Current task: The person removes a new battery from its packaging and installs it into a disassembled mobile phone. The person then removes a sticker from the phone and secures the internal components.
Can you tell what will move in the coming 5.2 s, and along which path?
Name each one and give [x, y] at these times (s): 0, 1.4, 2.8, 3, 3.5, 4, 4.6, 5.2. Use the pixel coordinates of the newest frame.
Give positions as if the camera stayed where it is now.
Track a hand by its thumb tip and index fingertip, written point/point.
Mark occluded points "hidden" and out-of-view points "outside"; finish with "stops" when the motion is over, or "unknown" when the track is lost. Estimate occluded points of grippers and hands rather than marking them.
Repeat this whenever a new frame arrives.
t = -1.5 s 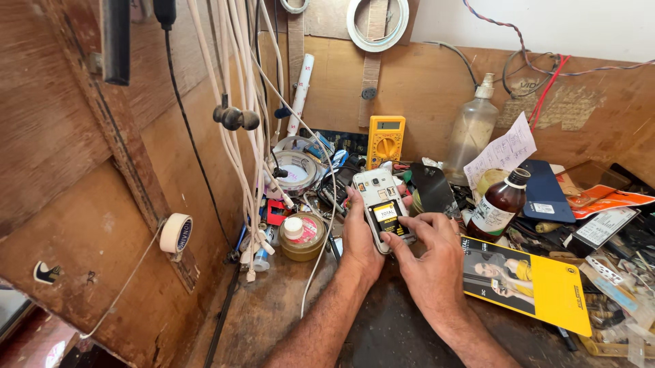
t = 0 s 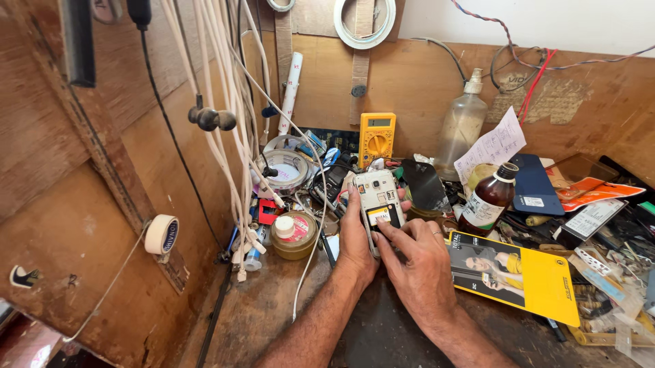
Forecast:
white smartphone with cracked screen: [379, 210] [386, 216] [384, 214] [388, 213] [388, 213] [389, 211] [397, 210] [395, 212]
left hand: [348, 188]/[388, 181] [359, 189]/[398, 190] [361, 193]/[394, 193] [368, 190]/[395, 192] [373, 190]/[394, 192] [384, 195]/[398, 195] [405, 207]/[404, 201] [410, 207]/[409, 205]
right hand: [378, 241]/[381, 222] [398, 254]/[392, 230] [405, 249]/[399, 230] [402, 245]/[403, 229] [405, 247]/[406, 230] [408, 245]/[411, 228] [421, 236]/[423, 224] [420, 236]/[423, 224]

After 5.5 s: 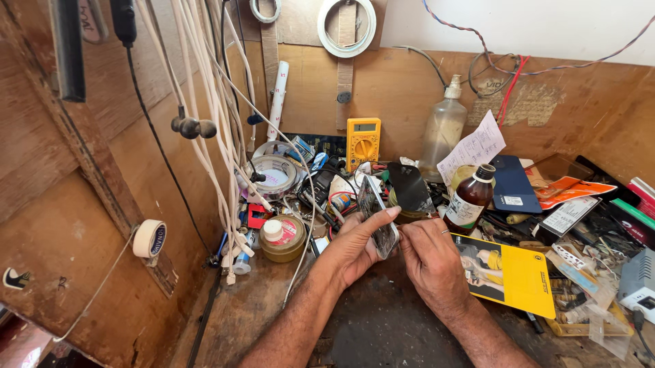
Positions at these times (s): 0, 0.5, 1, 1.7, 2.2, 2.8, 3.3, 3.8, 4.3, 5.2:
left hand: [391, 210]/[392, 210] [395, 215]/[369, 197] [403, 221]/[361, 198] [404, 223]/[365, 199] stops
right hand: [400, 237]/[403, 226] [401, 237]/[404, 228] [406, 226]/[404, 205] stops

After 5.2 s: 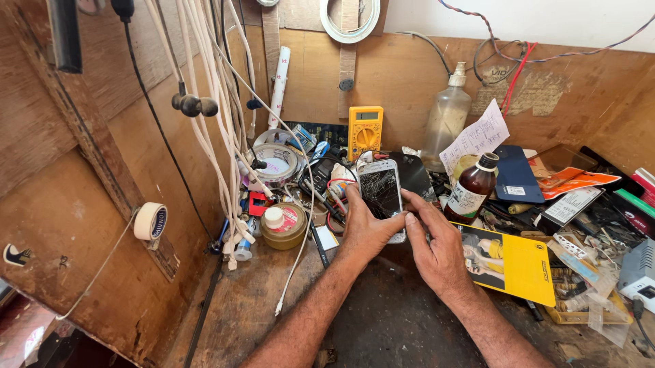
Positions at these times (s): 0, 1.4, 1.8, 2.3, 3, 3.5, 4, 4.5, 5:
left hand: [409, 214]/[369, 186] [409, 216]/[368, 184] [408, 216]/[368, 186] [407, 217]/[369, 186] [411, 212]/[367, 184] [410, 213]/[370, 185] [410, 216]/[373, 184] [413, 217]/[372, 185] [395, 204]/[366, 182]
right hand: [408, 217]/[405, 192] [409, 219]/[407, 194] [408, 218]/[404, 192] [409, 220]/[405, 194] [407, 191]/[401, 194] [408, 190]/[402, 193] [412, 192]/[407, 195] [414, 194]/[408, 200] [428, 198]/[406, 204]

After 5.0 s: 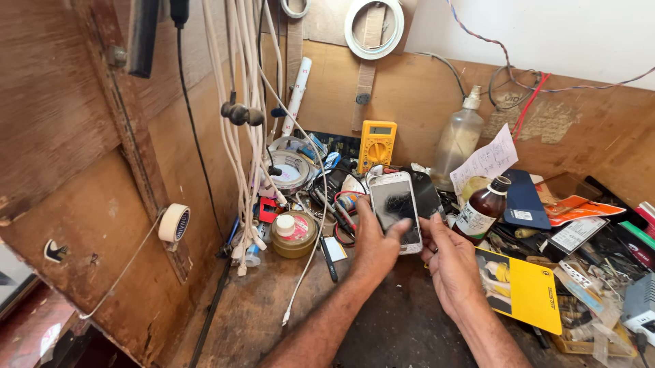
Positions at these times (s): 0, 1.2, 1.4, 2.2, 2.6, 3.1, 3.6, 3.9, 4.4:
white smartphone with cracked screen: [396, 213] [403, 216] [403, 214] [395, 224] [392, 223] [376, 208] [373, 207] [372, 210] [376, 212]
black and yellow phone battery: hidden hidden hidden [399, 235] [428, 235] [524, 261] hidden hidden hidden
yellow battery packaging card: [504, 286] [504, 286] [504, 286] [504, 286] [504, 286] [504, 286] [497, 280] [496, 281] [523, 272]
left hand: [405, 222]/[376, 198] [405, 215]/[398, 200] [412, 220]/[397, 198] [372, 202]/[398, 208] [379, 202]/[399, 208] [355, 185]/[385, 182] [352, 182]/[379, 183] [356, 184]/[381, 186] [362, 186]/[386, 191]
right hand: [438, 219]/[415, 222] [418, 235]/[420, 228] [418, 237]/[420, 227] [390, 253]/[410, 224] [420, 236]/[437, 222] [493, 239]/[493, 245] [471, 320]/[479, 240] [473, 316]/[476, 240] [493, 296]/[511, 232]

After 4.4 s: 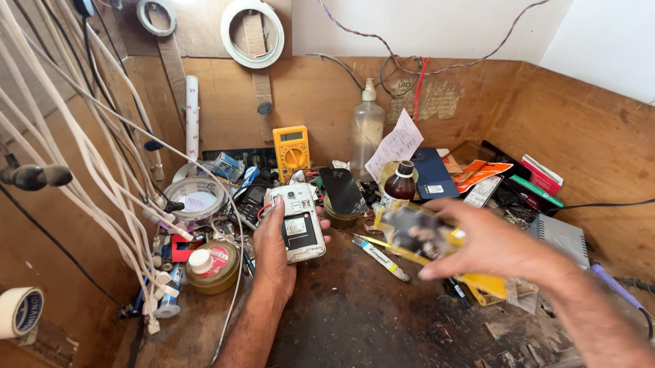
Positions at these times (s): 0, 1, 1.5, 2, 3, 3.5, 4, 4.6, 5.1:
white smartphone with cracked screen: [298, 223] [291, 220] [281, 213] [273, 204] [340, 290] [345, 282] stops
black and yellow phone battery: hidden [454, 222] [448, 226] [424, 242] [434, 241] stops
yellow battery packaging card: [442, 247] [467, 246] [467, 246] [483, 245] stops
left hand: [277, 200]/[305, 198] [269, 197]/[298, 194] [257, 191]/[288, 187] [234, 182]/[281, 174] [325, 275]/[315, 255] [309, 281]/[309, 264] [311, 265]/[303, 249] [267, 248]/[264, 236] [311, 274]/[297, 251]
right hand: [422, 277]/[429, 209] [449, 234]/[460, 210] [449, 237]/[461, 212] [399, 240]/[406, 228] [382, 260]/[383, 253] [378, 265]/[381, 260] [384, 262]/[386, 257] [384, 259]/[386, 253] [421, 248]/[424, 245]

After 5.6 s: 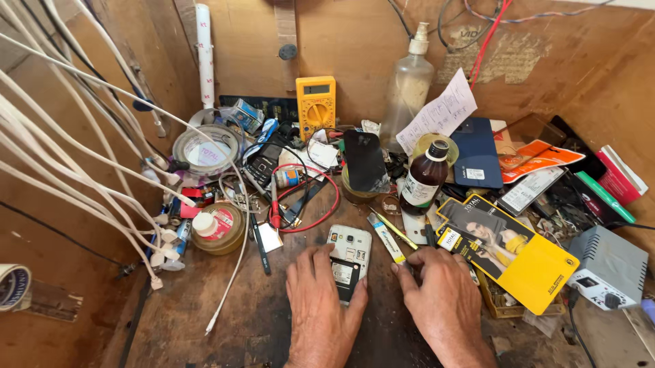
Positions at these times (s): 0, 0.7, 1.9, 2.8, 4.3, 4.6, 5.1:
left hand: [362, 286]/[330, 241] [359, 287]/[326, 242] [351, 298]/[314, 252] [351, 296]/[315, 254] [347, 297]/[322, 259] stops
right hand: [398, 270]/[415, 268] [393, 274]/[404, 270] [402, 271]/[412, 261] [451, 260]/[456, 250] [423, 265]/[440, 255] [428, 268]/[440, 258] [426, 258]/[448, 250]

